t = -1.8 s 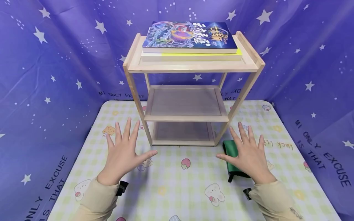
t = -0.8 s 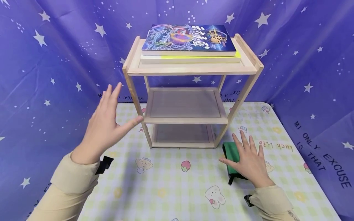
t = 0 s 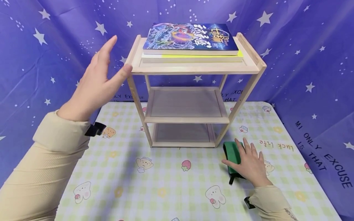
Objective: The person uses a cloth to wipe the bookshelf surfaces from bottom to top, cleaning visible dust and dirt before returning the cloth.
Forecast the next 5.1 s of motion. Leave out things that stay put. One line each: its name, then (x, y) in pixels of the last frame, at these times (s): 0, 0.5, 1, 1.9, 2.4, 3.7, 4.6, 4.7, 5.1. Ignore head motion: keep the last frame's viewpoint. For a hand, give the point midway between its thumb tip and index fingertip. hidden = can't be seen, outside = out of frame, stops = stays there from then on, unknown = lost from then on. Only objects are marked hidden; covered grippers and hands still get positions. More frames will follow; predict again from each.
green cloth with black trim: (234, 160) (234, 160) (233, 157) (233, 157) (232, 159) (208, 151) (200, 137) stops
left hand: (127, 50) (135, 32) (140, 36) (143, 42) stops
right hand: (234, 149) (233, 152) (233, 152) (236, 151) (236, 155) (211, 147) (203, 137) stops

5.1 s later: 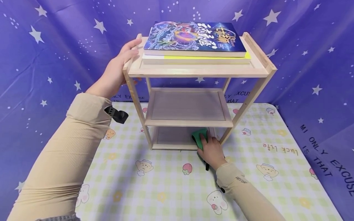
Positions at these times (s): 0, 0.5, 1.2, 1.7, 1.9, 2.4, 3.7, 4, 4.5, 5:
green cloth with black trim: (201, 141) (199, 142) (192, 142) (183, 142) (180, 142) (173, 141) (166, 142) (167, 141) (176, 141) (185, 140)
right hand: (204, 141) (202, 143) (194, 144) (185, 144) (182, 144) (175, 144) (168, 144) (170, 144) (178, 142) (188, 140)

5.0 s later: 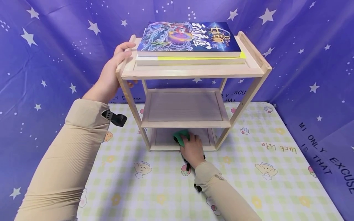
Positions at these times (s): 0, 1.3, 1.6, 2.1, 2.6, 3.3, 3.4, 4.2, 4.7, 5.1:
green cloth with black trim: (183, 141) (199, 138) (198, 138) (196, 139) (193, 141) (183, 141) (182, 142) (172, 141) (168, 141) (165, 141)
right hand: (186, 141) (206, 135) (205, 135) (200, 138) (196, 139) (186, 140) (185, 140) (174, 140) (170, 140) (168, 138)

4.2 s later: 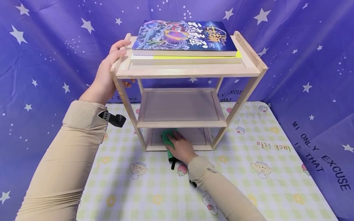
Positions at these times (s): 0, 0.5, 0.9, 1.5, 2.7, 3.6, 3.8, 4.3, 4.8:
green cloth with black trim: (169, 142) (164, 141) (162, 141) (160, 140) (158, 142) (161, 143) (164, 143) (171, 143) (177, 143)
right hand: (171, 140) (167, 140) (164, 138) (162, 139) (160, 144) (165, 144) (167, 144) (173, 144) (180, 143)

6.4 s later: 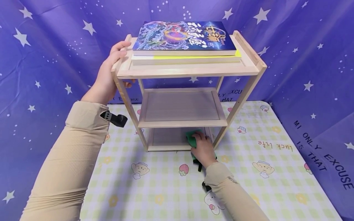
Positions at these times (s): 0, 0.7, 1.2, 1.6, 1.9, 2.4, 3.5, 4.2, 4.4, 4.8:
green cloth with black trim: (194, 142) (197, 142) (197, 142) (197, 143) (194, 143) (193, 143) (182, 144) (168, 145) (163, 146) (159, 145)
right hand: (198, 142) (201, 141) (201, 142) (199, 143) (196, 143) (193, 143) (183, 144) (167, 147) (162, 147) (158, 147)

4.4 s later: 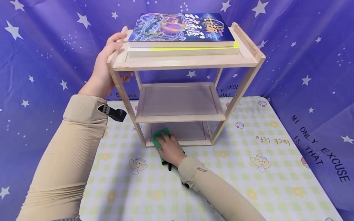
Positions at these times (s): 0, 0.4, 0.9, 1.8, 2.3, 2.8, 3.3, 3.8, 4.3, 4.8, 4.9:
green cloth with black trim: (161, 141) (157, 141) (159, 142) (178, 152) (187, 151) (197, 153) (209, 156) (218, 151) (220, 139) (223, 132) (223, 131)
right hand: (161, 143) (156, 143) (159, 144) (178, 143) (190, 140) (204, 142) (221, 147) (233, 144) (237, 132) (241, 124) (240, 123)

